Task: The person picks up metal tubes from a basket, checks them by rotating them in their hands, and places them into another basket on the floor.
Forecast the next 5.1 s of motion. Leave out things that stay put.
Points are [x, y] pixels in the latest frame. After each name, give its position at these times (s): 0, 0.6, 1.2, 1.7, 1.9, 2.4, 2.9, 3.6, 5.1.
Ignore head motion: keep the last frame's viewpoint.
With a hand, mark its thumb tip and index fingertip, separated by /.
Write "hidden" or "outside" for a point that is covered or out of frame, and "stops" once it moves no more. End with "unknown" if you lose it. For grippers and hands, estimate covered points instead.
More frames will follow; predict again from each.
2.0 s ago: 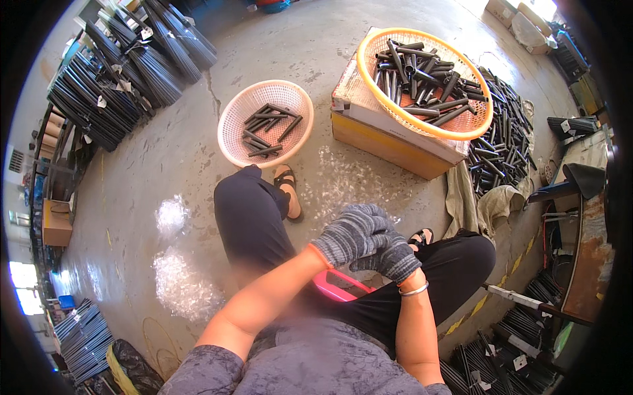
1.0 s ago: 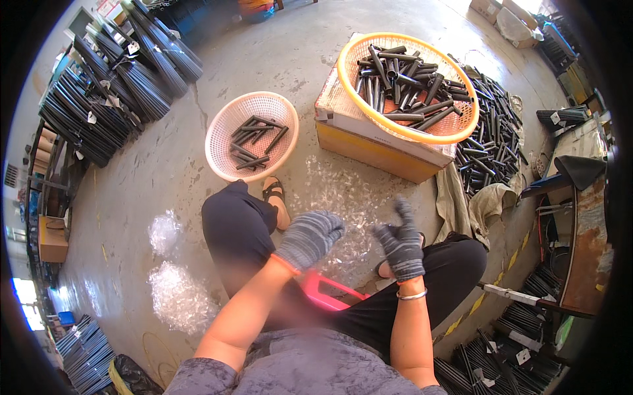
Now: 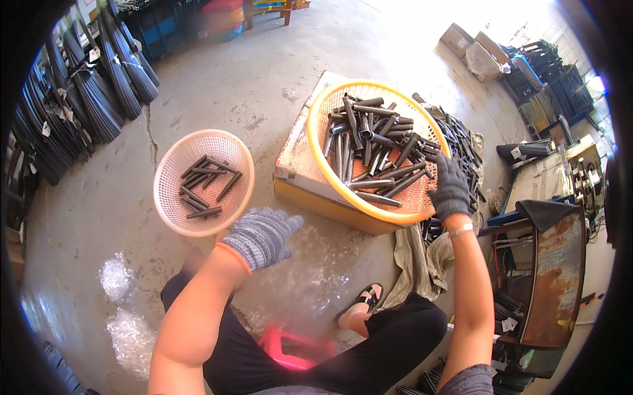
bunch of black tubes: hidden [413, 154] [408, 160] [398, 191] [347, 229] [338, 254] [333, 258] [322, 289] [343, 255]
left hand: [288, 251]/[293, 218] [286, 252]/[286, 223] [285, 252]/[287, 222] [320, 226]/[304, 178] [309, 188]/[309, 160] [337, 270]/[337, 206] [342, 268]/[335, 207] [307, 310]/[319, 287] [329, 303]/[340, 277]
right hand: [434, 184]/[441, 156] [426, 148]/[428, 148] [435, 168]/[430, 154] [394, 227]/[394, 218] [350, 269]/[349, 256] [332, 290]/[318, 279] [326, 284]/[319, 277] [340, 306]/[327, 275] [364, 230]/[363, 209]

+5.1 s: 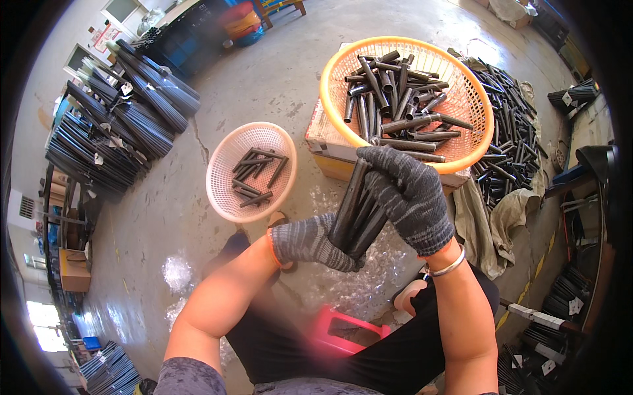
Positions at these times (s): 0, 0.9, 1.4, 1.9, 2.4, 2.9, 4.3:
bunch of black tubes: [360, 212] [356, 227] [350, 223] [343, 218] [350, 213] [338, 211] [386, 109]
left hand: [352, 270]/[370, 242] [360, 261]/[372, 233] [343, 249]/[353, 218] [342, 249]/[350, 215] [343, 248]/[351, 209] [335, 240]/[341, 202] [401, 142]/[387, 108]
right hand: [375, 179]/[368, 153] [416, 142]/[408, 133] [457, 130]/[454, 107] [379, 203]/[377, 194] [419, 153]/[417, 150] [396, 189]/[389, 174] [475, 127]/[486, 112]

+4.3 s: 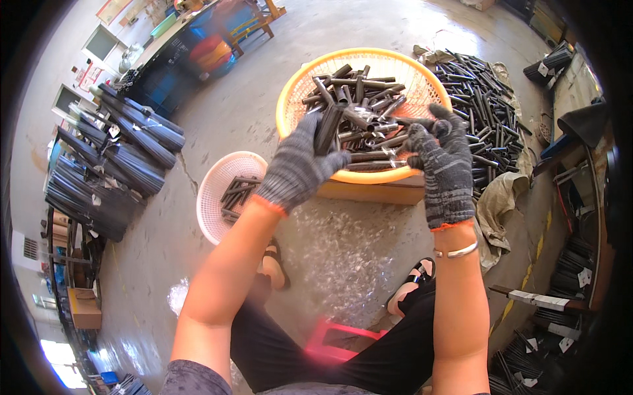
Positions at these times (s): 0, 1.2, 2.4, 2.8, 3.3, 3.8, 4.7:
bunch of black tubes: [327, 130] [297, 237] [280, 231] [273, 228] [260, 252] [243, 225] [271, 187]
left hand: [347, 159]/[329, 130] [294, 256]/[302, 226] [294, 238]/[303, 207] [279, 219]/[291, 194] [261, 229]/[293, 204] [227, 186]/[246, 181] [256, 152]/[271, 154]
right hand: [417, 129]/[429, 110] [317, 225]/[318, 158] [437, 137]/[414, 130] [357, 184]/[348, 174] [338, 229]/[342, 223] [373, 242]/[371, 212] [396, 269]/[401, 249]

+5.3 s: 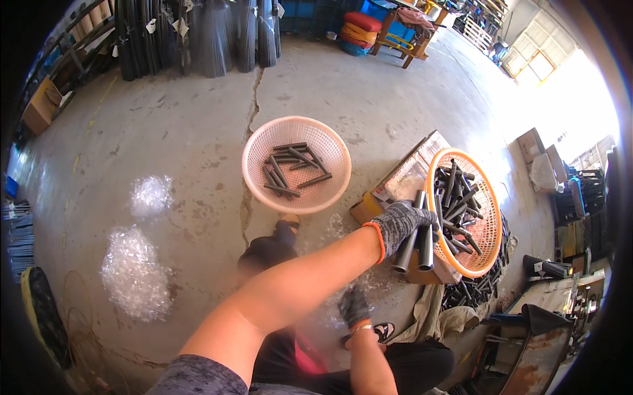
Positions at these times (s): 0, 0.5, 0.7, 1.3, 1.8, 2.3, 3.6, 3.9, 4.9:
bunch of black tubes: [417, 232] [433, 251] [421, 240] [431, 249] [433, 231] [435, 235] [431, 221] [450, 244] [444, 229]
left hand: [436, 216]/[435, 220] [453, 235]/[455, 243] [443, 232]/[443, 236] [446, 242]/[445, 246] [447, 231]/[445, 237] [449, 236]/[450, 240] [446, 233]/[443, 234] [459, 252]/[460, 253] [454, 238]/[455, 238]
right hand: [339, 294]/[344, 296] [452, 244]/[439, 231] [388, 255]/[389, 252] [429, 255]/[426, 243] [348, 311]/[348, 312] [392, 259]/[404, 248] [341, 306]/[349, 297] [418, 258]/[424, 249] [392, 261]/[400, 255]

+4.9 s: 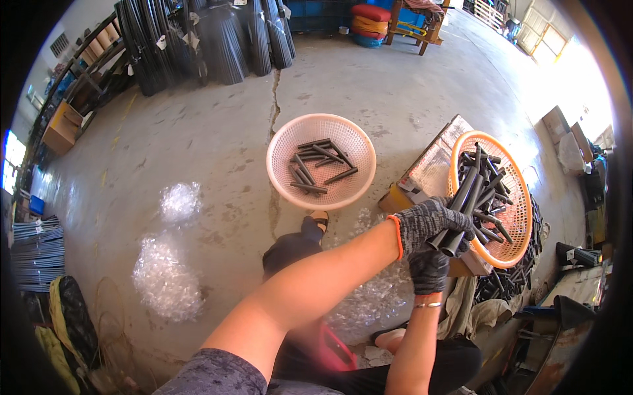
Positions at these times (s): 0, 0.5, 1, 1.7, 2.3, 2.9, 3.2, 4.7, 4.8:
bunch of black tubes: [458, 212] [457, 208] [459, 207] [458, 201] [464, 209] [458, 196] [467, 208] [464, 197] [467, 196]
left hand: [469, 220]/[471, 221] [467, 220]/[469, 224] [465, 223]/[466, 224] [459, 219]/[462, 215] [466, 229]/[468, 227] [462, 224]/[462, 228] stops
right hand: [412, 251]/[420, 244] [420, 266]/[422, 261] [377, 290]/[383, 284] [424, 237]/[429, 226] [457, 248]/[450, 232] [376, 322]/[381, 314] [450, 239]/[450, 227] [379, 311]/[382, 308] [394, 292]/[398, 288]

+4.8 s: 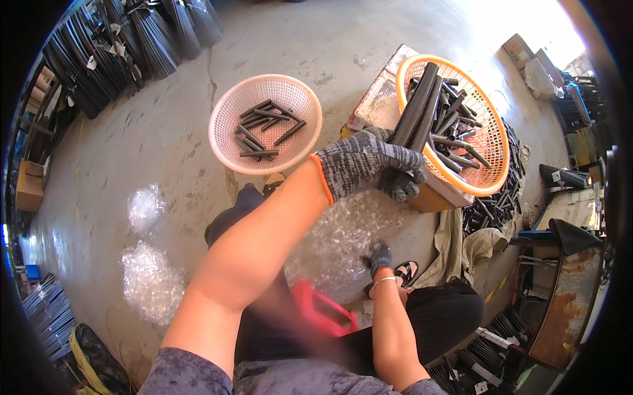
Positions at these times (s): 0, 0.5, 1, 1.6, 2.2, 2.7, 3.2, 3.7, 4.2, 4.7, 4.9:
bunch of black tubes: [415, 118] [411, 116] [416, 119] [422, 141] [439, 187] [438, 200] [412, 144] [389, 124] [302, 80] [399, 125] [361, 99]
left hand: [418, 159]/[421, 162] [412, 158]/[416, 155] [419, 161]/[423, 166] [417, 190]/[416, 189] [412, 223]/[403, 214] [387, 174]/[384, 150] [417, 182]/[416, 167] [409, 140]/[414, 131] [325, 72]/[328, 71] [422, 147]/[420, 130] [383, 108]/[382, 100]
right hand: [375, 240]/[379, 235] [379, 200]/[379, 193] [400, 194]/[393, 187] [367, 254]/[371, 252] [461, 183]/[453, 166] [449, 188]/[442, 182] [468, 170]/[460, 168] [413, 191]/[397, 193] [389, 229]/[394, 225] [401, 191]/[383, 181] [379, 221]/[379, 218]

